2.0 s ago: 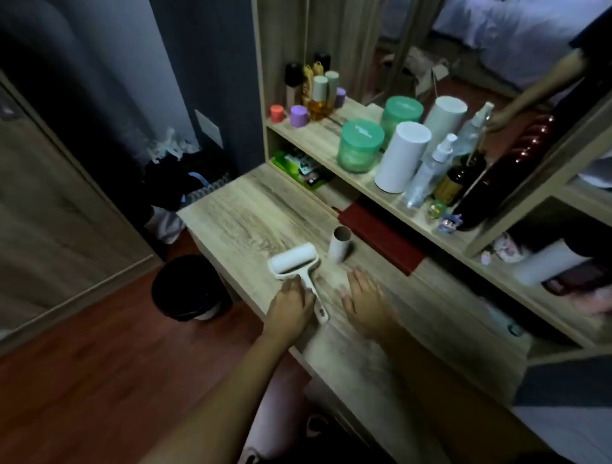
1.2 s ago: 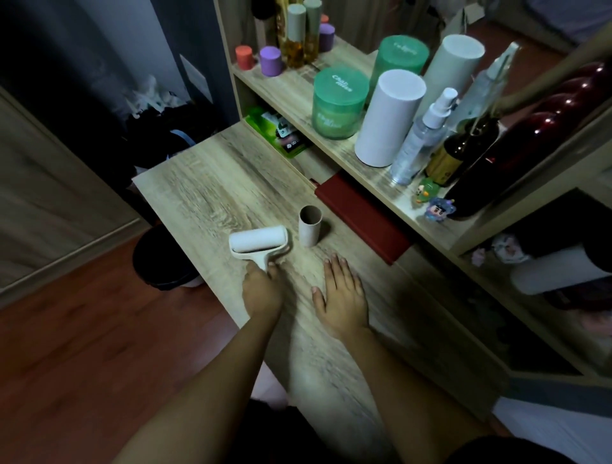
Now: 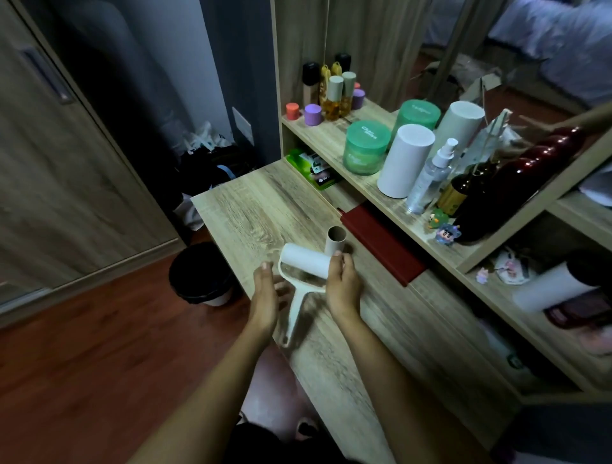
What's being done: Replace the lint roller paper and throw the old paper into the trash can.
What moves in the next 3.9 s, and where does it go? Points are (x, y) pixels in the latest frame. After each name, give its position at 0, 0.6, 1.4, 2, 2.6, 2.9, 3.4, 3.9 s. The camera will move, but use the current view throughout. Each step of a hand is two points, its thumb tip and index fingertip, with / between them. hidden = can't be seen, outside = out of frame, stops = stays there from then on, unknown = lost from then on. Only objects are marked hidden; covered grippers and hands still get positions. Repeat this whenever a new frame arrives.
white lint roller handle: (300, 292) (309, 301) (313, 300) (315, 307) (336, 310) (348, 318) (354, 322) (353, 333)
glossy white lint paper roll: (306, 260) (312, 267) (315, 264) (319, 265) (320, 275) (323, 282) (308, 286) (308, 287)
left hand: (267, 261)/(283, 269) (299, 263)/(289, 258) (305, 258)/(293, 243) (307, 255)/(296, 244) (302, 275)/(307, 271) (303, 282)/(309, 280) (290, 289)/(294, 290) (288, 286)/(293, 288)
right hand: (336, 255)/(329, 255) (339, 255)/(329, 260) (345, 254)/(336, 258) (347, 261)/(338, 267) (352, 265)/(341, 261) (358, 270)/(343, 264) (360, 276)/(348, 271) (354, 291)/(352, 297)

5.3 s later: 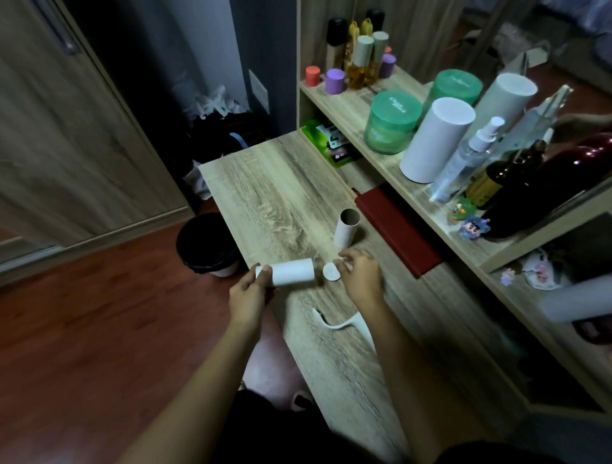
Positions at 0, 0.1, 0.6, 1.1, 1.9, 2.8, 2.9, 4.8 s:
glossy white lint paper roll: (289, 273) (297, 274) (361, 287) (361, 282) (373, 278) (158, 203) (162, 207) hidden
round white end cap: hidden hidden (341, 285) (347, 284) (308, 285) stops
left hand: (268, 270)/(264, 266) (277, 269)/(270, 265) (358, 295)/(354, 267) (357, 292)/(354, 265) (317, 298)/(311, 267) (130, 208)/(128, 207) (135, 213)/(133, 213) unknown
right hand: (341, 261)/(341, 254) (353, 266)/(348, 254) (351, 298)/(354, 271) (356, 293)/(356, 273) (369, 290)/(377, 276) (145, 200)/(165, 197) (150, 204)/(173, 203) (153, 192)/(172, 186)

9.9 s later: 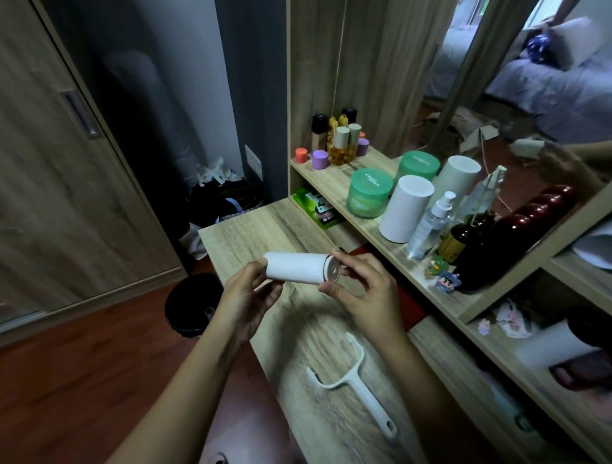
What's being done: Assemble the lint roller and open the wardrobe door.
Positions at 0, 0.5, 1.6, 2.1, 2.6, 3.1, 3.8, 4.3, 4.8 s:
white lint roller handle: (352, 377) (352, 377) (351, 379) (355, 326) (350, 305) (348, 309) (342, 303) (340, 292) (328, 298)
matte white lint paper roll: (296, 267) (304, 271) (319, 293) (300, 297) (309, 313) (312, 313) (308, 299) (310, 281) (308, 269)
round white end cap: (331, 269) (336, 268) (338, 282) (319, 297) (318, 338) (320, 342) (314, 339) hidden hidden
left hand: (265, 260)/(273, 259) (274, 270)/(276, 269) (293, 294)/(295, 299) (282, 289)/(284, 290) (295, 291)/(300, 289) (299, 290)/(303, 290) (326, 311)/(311, 277) (327, 299)/(308, 262) (313, 282)/(300, 241)
right hand: (319, 286)/(333, 245) (331, 279)/(338, 247) (353, 360)/(368, 363) (354, 302)/(350, 318) (341, 283)/(342, 293) (340, 287)/(343, 299) (340, 283)/(339, 300) (341, 268)/(337, 282) (332, 295)/(325, 298)

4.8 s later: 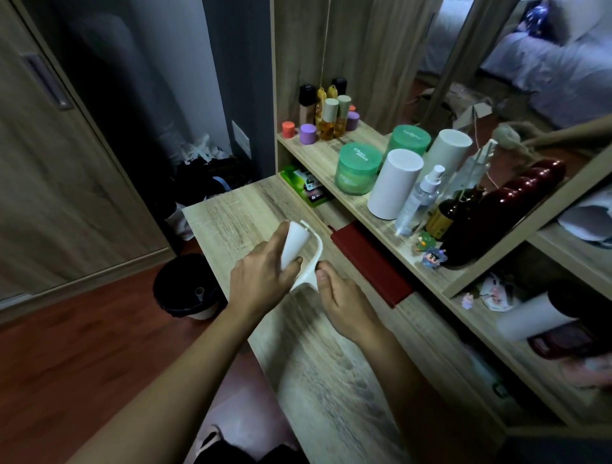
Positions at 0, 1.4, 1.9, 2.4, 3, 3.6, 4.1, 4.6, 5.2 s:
white lint roller handle: (312, 274) (338, 280) (291, 266) (80, 177) (58, 93) (80, 62) (30, 39) outside outside
matte white lint paper roll: (293, 246) (317, 253) (270, 240) (56, 151) (41, 69) (65, 42) (14, 18) outside outside
wooden sliding wardrobe door: (57, 182) (57, 182) (57, 182) (57, 182) (57, 182) outside outside outside outside
left hand: (298, 259)/(284, 217) (275, 243)/(267, 225) (225, 235)/(229, 216) outside (17, 125)/(14, 115) (53, 96)/(59, 96) (18, 114)/(15, 110) outside outside
right hand: (317, 271)/(310, 275) (333, 286)/(328, 278) (278, 270)/(277, 268) (60, 184)/(82, 191) (44, 94)/(59, 106) (68, 63)/(80, 72) (15, 41)/(29, 54) outside outside

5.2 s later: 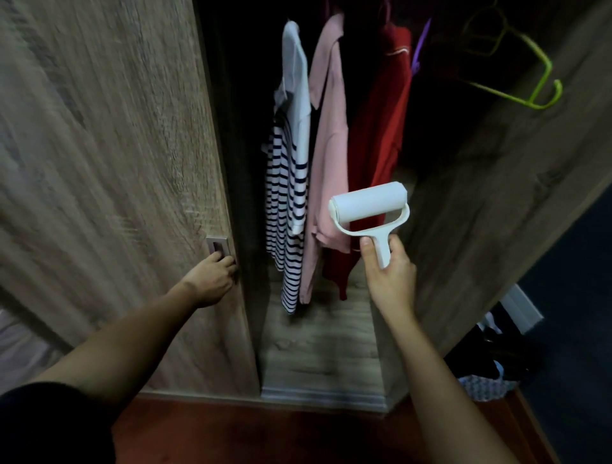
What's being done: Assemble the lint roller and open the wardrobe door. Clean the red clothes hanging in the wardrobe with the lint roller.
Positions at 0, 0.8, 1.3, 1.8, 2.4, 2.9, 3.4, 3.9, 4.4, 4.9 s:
white lint roller handle: (380, 234) (415, 219) (477, 186) (389, 138) (263, 176) (279, 184) (314, 143) (337, 128) (304, 220) (277, 255)
matte white lint paper roll: (369, 202) (405, 185) (471, 153) (385, 105) (244, 155) (263, 160) (302, 117) (328, 105) (293, 203) (268, 250)
wooden sliding wardrobe door: (105, 215) (86, 157) stops
red polo shirt: (376, 148) (376, 148) (372, 151) (320, 179) (303, 158) (297, 137) (299, 148) (295, 139) stops
left hand: (233, 280)/(235, 269) (310, 243)/(303, 242) (387, 182)/(376, 187) (251, 97)/(243, 99) (203, 94)/(203, 106) (206, 89)/(206, 102) (208, 88)/(211, 98) (209, 88)/(215, 97) (210, 88)/(214, 98) (212, 93)/(212, 102)
right hand: (367, 238)/(369, 244) (399, 221)/(401, 233) (463, 187)/(459, 200) (378, 140)/(381, 141) (260, 179)/(254, 187) (279, 191)/(275, 194) (313, 148)/(309, 151) (334, 137)/(328, 143) (303, 226)/(303, 229) (275, 251)/(280, 253)

